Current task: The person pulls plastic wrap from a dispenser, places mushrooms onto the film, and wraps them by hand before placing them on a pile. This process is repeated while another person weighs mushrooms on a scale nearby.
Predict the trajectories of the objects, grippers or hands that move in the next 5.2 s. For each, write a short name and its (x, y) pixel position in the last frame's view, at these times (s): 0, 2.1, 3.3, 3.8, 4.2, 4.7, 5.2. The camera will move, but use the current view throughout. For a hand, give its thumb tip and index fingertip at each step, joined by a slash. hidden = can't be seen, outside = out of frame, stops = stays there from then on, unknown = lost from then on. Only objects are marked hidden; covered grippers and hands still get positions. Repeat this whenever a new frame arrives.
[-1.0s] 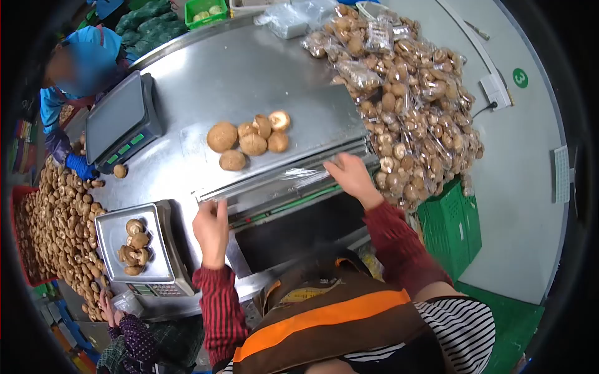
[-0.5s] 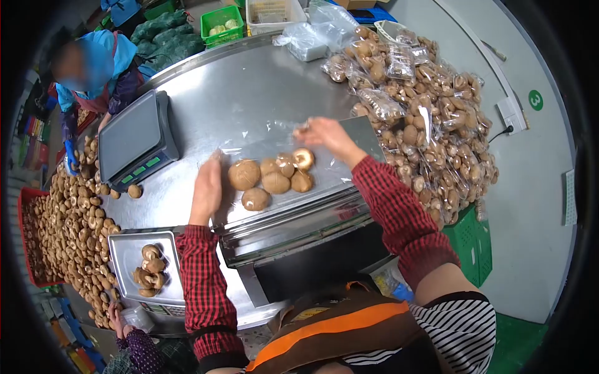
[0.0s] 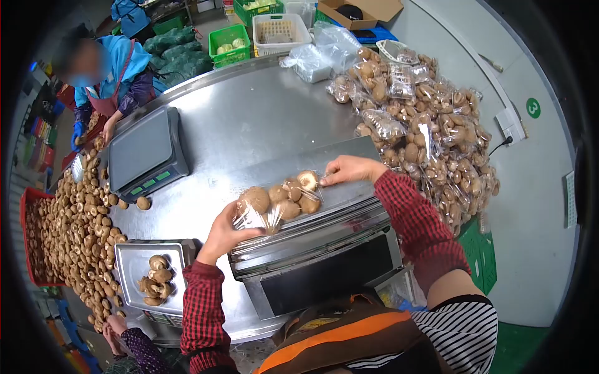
clear tray of brown mushrooms: (278, 200) (440, 100) hidden hidden hidden hidden hidden
clear tray of brown mushrooms: (156, 280) (156, 280) (282, 216) (359, 163) stops
clear tray of brown mushrooms: hidden (227, 175) (227, 175) (227, 175) (234, 177) (286, 198) (284, 199)
clear plastic wrap: (278, 200) hidden hidden hidden hidden hidden (301, 242)
left hand: (258, 229)/(243, 204) (264, 254)/(276, 250) (292, 244)/(248, 208) (362, 185)/(337, 140) (221, 156)/(205, 160) (288, 170)/(281, 169) (254, 251)/(242, 258)
right hand: (319, 181)/(331, 185) (441, 108)/(433, 105) (279, 213)/(306, 174) (367, 153)/(385, 145) (384, 145)/(389, 142) (381, 198)/(380, 196) (349, 220)/(357, 226)

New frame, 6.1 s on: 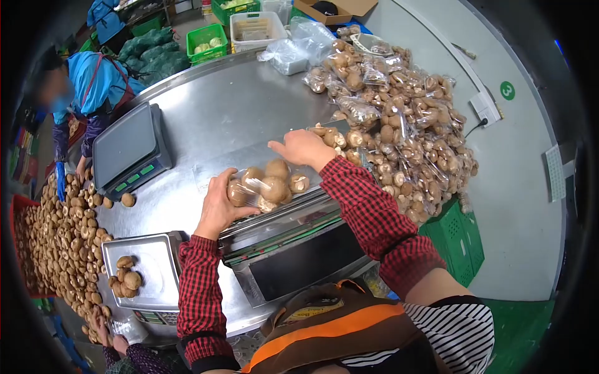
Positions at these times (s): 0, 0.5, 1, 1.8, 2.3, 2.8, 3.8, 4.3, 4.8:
clear tray of brown mushrooms: (339, 141) (339, 141) (339, 141) (339, 141) (339, 141) (339, 141) (339, 141) (339, 141) (277, 178)
clear tray of brown mushrooms: (268, 186) (279, 190) (288, 204) (330, 261) (337, 304) (402, 139) hidden hidden hidden
clear plastic wrap: (265, 178) (279, 190) (289, 206) hidden hidden hidden (297, 215) (308, 224) (281, 164)
left hand: (257, 212)/(235, 171) (245, 210)/(239, 190) (246, 209)/(253, 222) (312, 250)/(306, 254) (334, 297)/(339, 299) (343, 191)/(338, 182) (223, 228)/(215, 227) (237, 247)/(235, 267) (251, 166)/(251, 168)
right hand: (273, 146)/(292, 149) (315, 182)/(321, 174) (325, 181)/(327, 197) (361, 257)/(355, 257) (383, 279)/(371, 271) (425, 150)/(415, 144) (354, 177)/(360, 176) (364, 196)/(370, 206) (318, 134)/(312, 138)

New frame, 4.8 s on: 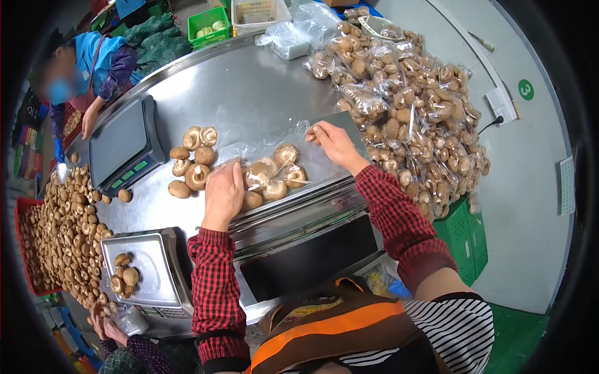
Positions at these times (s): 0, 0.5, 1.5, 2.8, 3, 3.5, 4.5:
clear tray of brown mushrooms: (270, 177) (270, 183) (299, 246) (344, 325) (371, 255) hidden hidden
clear tray of brown mushrooms: (192, 162) (192, 162) (192, 162) (192, 162) (192, 162) (200, 156) (263, 165)
clear plastic wrap: (271, 164) (271, 180) (301, 245) hidden hidden hidden hidden
left hand: (237, 168)/(239, 169) (237, 169)/(232, 173) (255, 243)/(259, 265) (344, 309)/(353, 314) (353, 266)/(367, 263) (211, 179)/(180, 152) (232, 164)/(233, 155)
right hand: (314, 130)/(309, 133) (290, 146)/(299, 147) (347, 228)/(341, 237) (379, 333)/(378, 302) (402, 260)/(402, 248) (282, 134)/(281, 117) (274, 150)/(274, 135)

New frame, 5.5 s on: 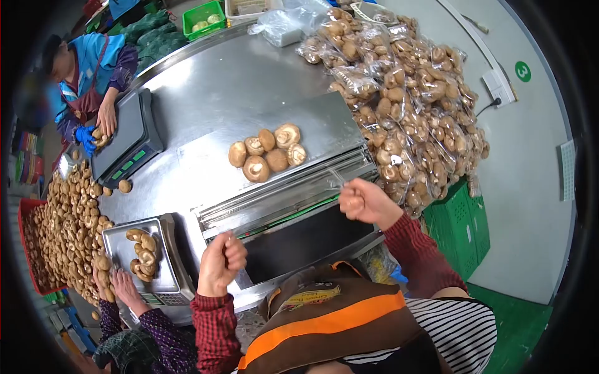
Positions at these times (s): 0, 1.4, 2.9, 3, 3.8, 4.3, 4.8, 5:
clear tray of brown mushrooms: (267, 152) (275, 171) (414, 179) (451, 155) hidden hidden hidden hidden
clear tray of brown mushrooms: (98, 137) (98, 137) (98, 137) (98, 137) (256, 161) (262, 156) stops
clear plastic wrap: (285, 206) (277, 175) hidden hidden hidden (273, 202) (241, 139) (254, 148)
left hand: (229, 231)/(223, 248) (224, 185)/(229, 197) (324, 228)/(332, 221) (281, 217)/(276, 208) (266, 183)/(240, 138) (227, 217)/(220, 227) (182, 146)/(193, 135) (237, 169)/(219, 145)
right hand: (344, 182)/(355, 193) (335, 140)/(326, 150) (439, 185)/(434, 181) (451, 153)/(450, 148) (261, 145)/(268, 128) (324, 179)/(334, 181) (298, 77)/(285, 86) (283, 106)/(280, 117)

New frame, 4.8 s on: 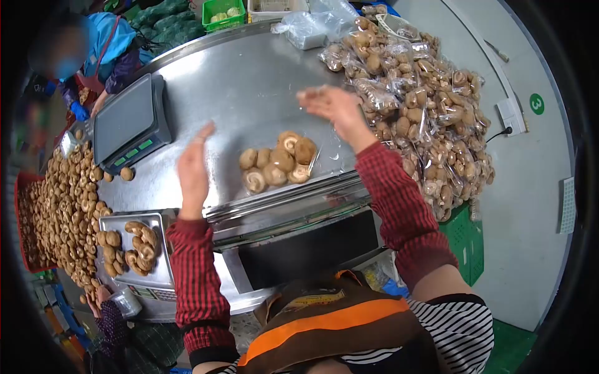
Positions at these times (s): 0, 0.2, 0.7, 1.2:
clear tray of brown mushrooms: (278, 162) (277, 166) (275, 167) (303, 235)
clear plastic wrap: (262, 145) (272, 154) (275, 166) (305, 238)
left hand: (198, 145)/(210, 134) (252, 174)/(235, 147) (238, 184)/(234, 182) (258, 242)/(258, 258)
right hand: (328, 88)/(312, 94) (305, 114)/(300, 124) (315, 140)/(320, 150) (356, 219)/(347, 226)

